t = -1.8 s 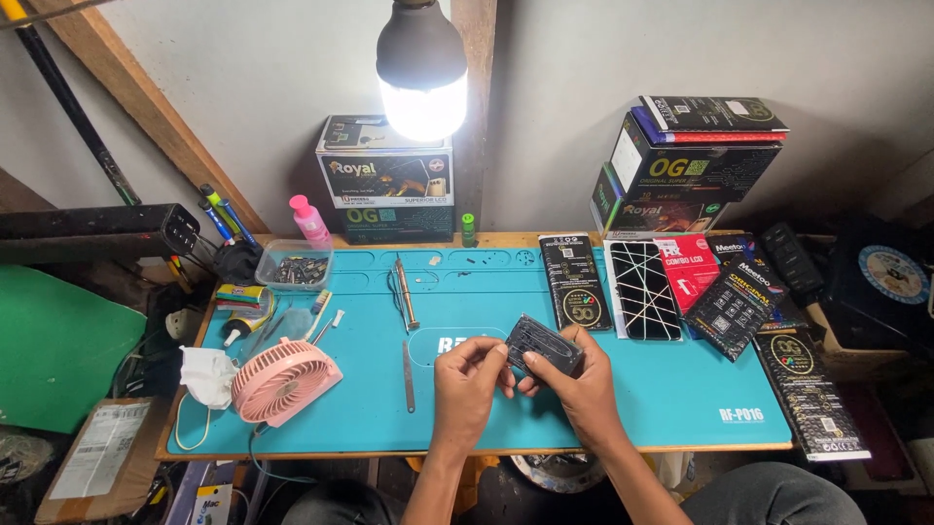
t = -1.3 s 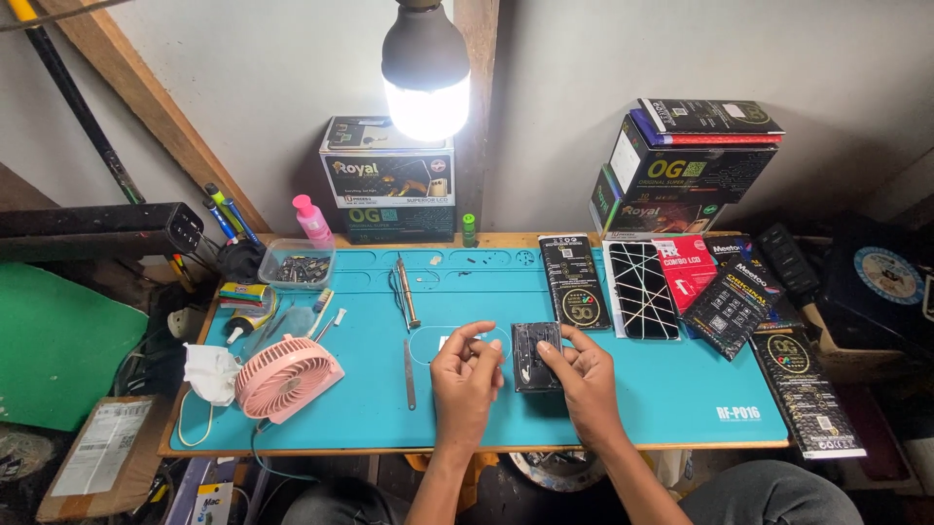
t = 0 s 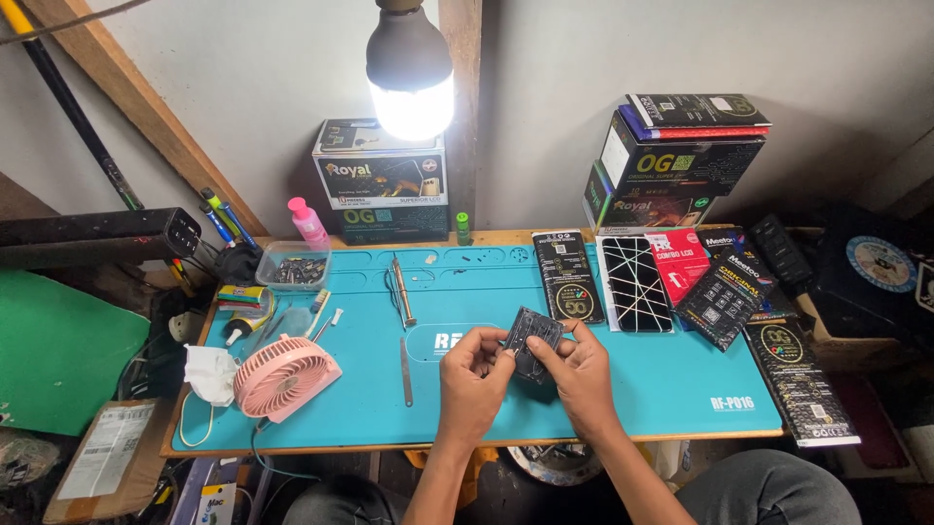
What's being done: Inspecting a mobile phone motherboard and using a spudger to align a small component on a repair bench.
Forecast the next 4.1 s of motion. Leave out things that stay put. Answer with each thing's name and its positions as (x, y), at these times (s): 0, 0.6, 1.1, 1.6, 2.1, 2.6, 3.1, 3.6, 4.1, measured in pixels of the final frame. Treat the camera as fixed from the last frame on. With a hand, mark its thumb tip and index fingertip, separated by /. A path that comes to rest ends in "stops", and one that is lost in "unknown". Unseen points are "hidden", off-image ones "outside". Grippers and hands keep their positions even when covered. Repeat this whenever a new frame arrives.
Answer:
right hand: (534, 339)/(549, 333) (531, 341)/(545, 337) (534, 339)/(548, 336) (539, 336)/(553, 335) (537, 337)/(552, 347) stops

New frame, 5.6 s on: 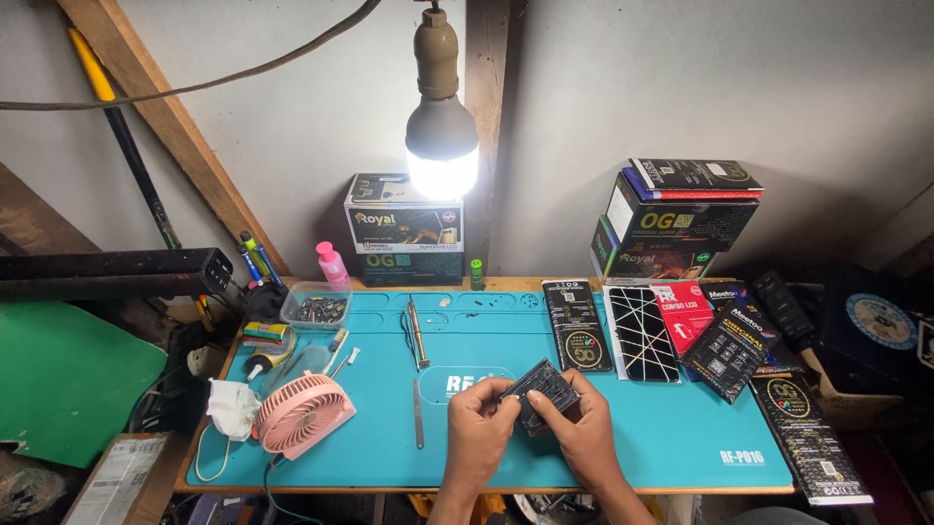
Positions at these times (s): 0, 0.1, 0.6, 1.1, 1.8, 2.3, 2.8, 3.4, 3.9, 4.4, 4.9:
left hand: (513, 400)/(526, 397) (511, 399)/(524, 398) (519, 395)/(529, 398) (513, 385)/(516, 385) (516, 388)/(516, 395) (515, 396)/(519, 404) (523, 390)/(523, 402) (512, 385)/(498, 365) (518, 381)/(521, 385) (513, 390)/(518, 388) (515, 383)/(520, 383)
right hand: (532, 393)/(546, 403) (533, 392)/(547, 401) (537, 390)/(544, 395) (532, 394)/(544, 389) (530, 395)/(548, 401) (531, 396)/(537, 391) (533, 395)/(539, 392) (542, 388)/(563, 391) (530, 396)/(524, 372) (527, 398)/(522, 381) (528, 398)/(525, 381)

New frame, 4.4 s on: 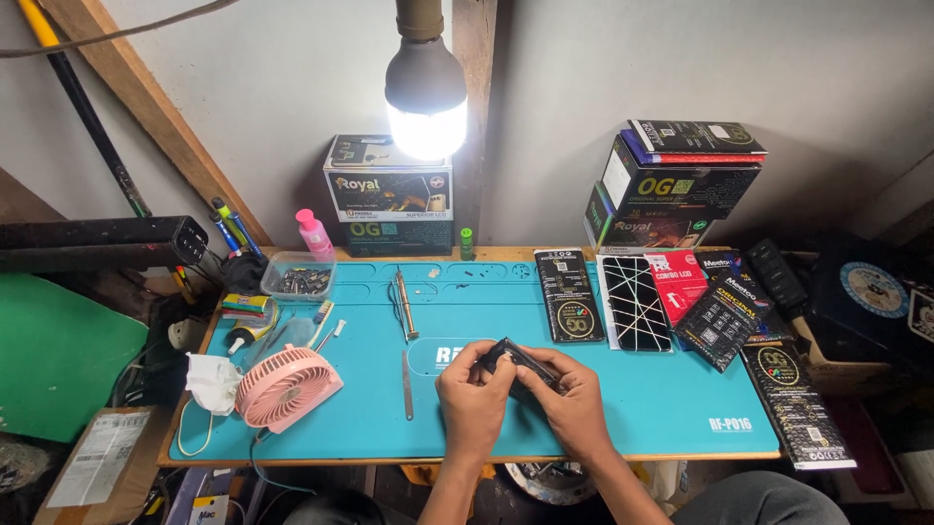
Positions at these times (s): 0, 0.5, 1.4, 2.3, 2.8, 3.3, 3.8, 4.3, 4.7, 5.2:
black phone board assembly: (520, 369) (521, 368) (534, 367) (545, 360) stops
left hand: (504, 361)/(509, 359) (506, 354)/(512, 354) (513, 355)/(511, 350) (522, 367)/(513, 379) (513, 376)/(518, 393) (514, 378)/(515, 390) (515, 371)/(512, 389) stops
right hand: (518, 369)/(514, 352) (520, 369)/(517, 352) (527, 364)/(530, 336) (539, 356)/(538, 355) (535, 356)/(532, 353) stops

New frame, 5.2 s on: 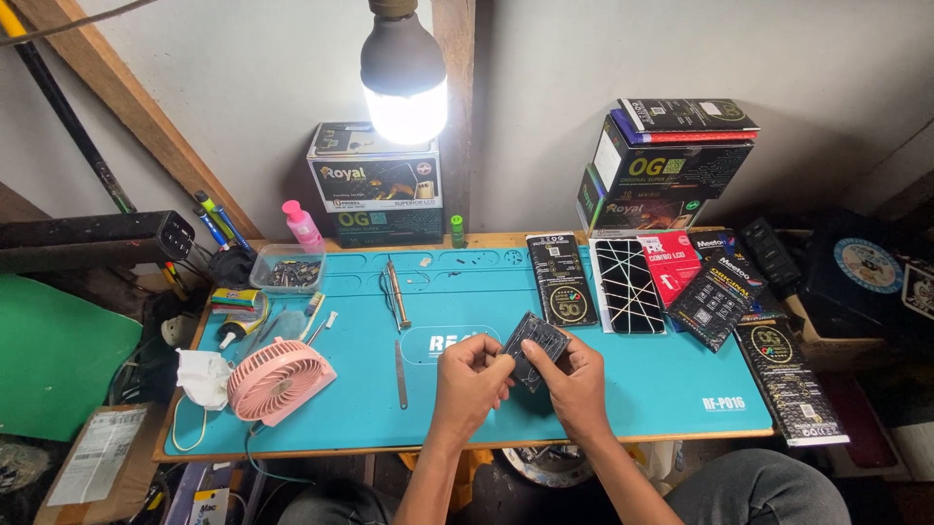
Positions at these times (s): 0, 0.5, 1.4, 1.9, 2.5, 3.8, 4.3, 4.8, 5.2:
left hand: (505, 363)/(500, 376) (504, 361)/(503, 376) (513, 359)/(507, 376) (508, 351)/(505, 344) (504, 349)/(507, 348) (500, 352)/(505, 362) (500, 351)/(505, 359) (504, 355)/(506, 354) (508, 354)/(505, 346)
right hand: (526, 343)/(523, 346) (525, 343)/(523, 343) (529, 342)/(527, 343) (538, 340)/(535, 324) (527, 349)/(526, 326) stops

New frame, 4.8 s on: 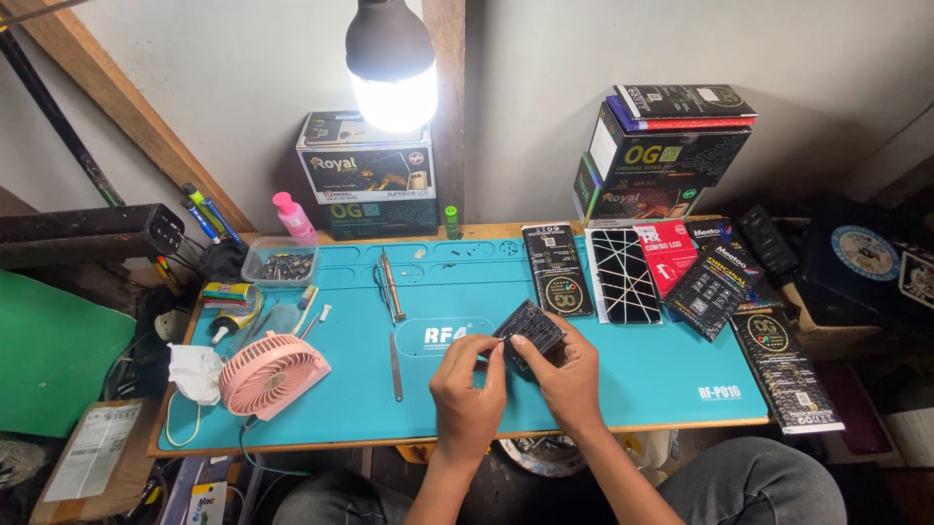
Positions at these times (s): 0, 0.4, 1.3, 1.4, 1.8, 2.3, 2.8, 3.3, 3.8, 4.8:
left hand: (498, 347)/(501, 346) (502, 346)/(500, 338) (495, 347)/(497, 356) (497, 347)/(497, 356) (483, 345)/(487, 348) (496, 345)/(480, 350) (465, 343)/(472, 341) (502, 340)/(497, 329) (502, 348)/(510, 349) (497, 343)/(505, 349)
right hand: (517, 338)/(521, 319) (516, 339)/(519, 318) (518, 337)/(519, 322) (518, 336)/(520, 320) (533, 327)/(539, 310) (534, 328)/(538, 311) (535, 329)/(539, 312) (536, 329)/(535, 313) (527, 336)/(523, 324) (524, 336)/(519, 331)

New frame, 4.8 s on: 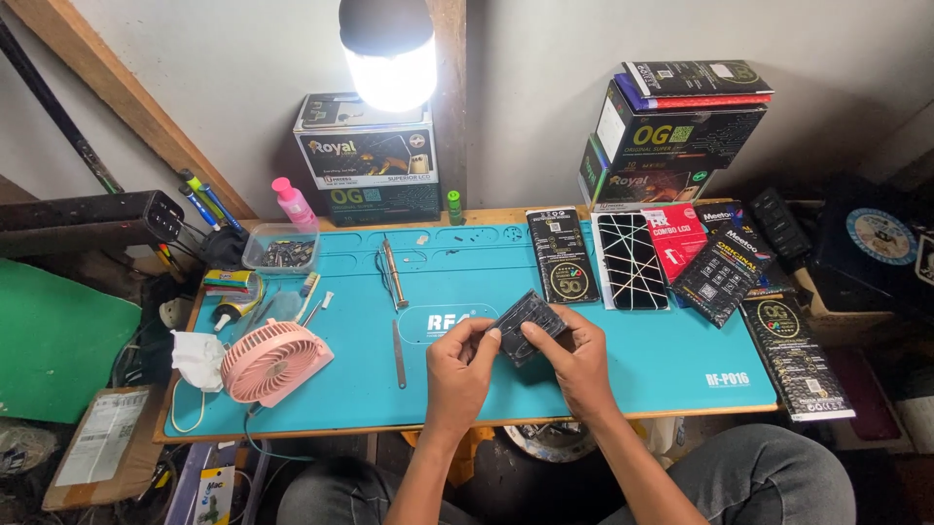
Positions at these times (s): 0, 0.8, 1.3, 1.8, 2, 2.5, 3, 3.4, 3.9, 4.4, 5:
black phone board assembly: (530, 327) (546, 318) (664, 312) (654, 331) (658, 339) (709, 337) (691, 340) (701, 349) stops
flat metal spudger: (398, 353) (398, 353) (398, 353) (398, 353) (398, 353) (398, 353) (398, 353) (398, 353) (389, 346) (365, 362) (365, 362)
round bowl of scrap parts: (550, 432) (550, 432) (550, 432) (550, 432) (550, 432) (550, 432) (550, 432) (550, 432) (555, 422) (564, 464) (595, 473)
left hand: (499, 331)/(507, 337) (455, 323)/(458, 309) (562, 378)/(524, 312) (547, 364)/(494, 300) (555, 392)/(517, 323) (533, 369)/(470, 314) (609, 393)/(574, 330) (574, 384)/(562, 342) (410, 381)/(398, 356) (537, 417)/(503, 348) (620, 469)/(612, 377)
right hand: (526, 324)/(522, 318) (554, 317)/(568, 302) (677, 309)/(693, 292) (633, 337)/(656, 301) (633, 353)/(664, 303) (681, 341)/(718, 304) (665, 352)/(698, 316) (580, 454)/(574, 453) (565, 447)/(584, 442) (566, 517)/(598, 509) (589, 512)/(642, 505)

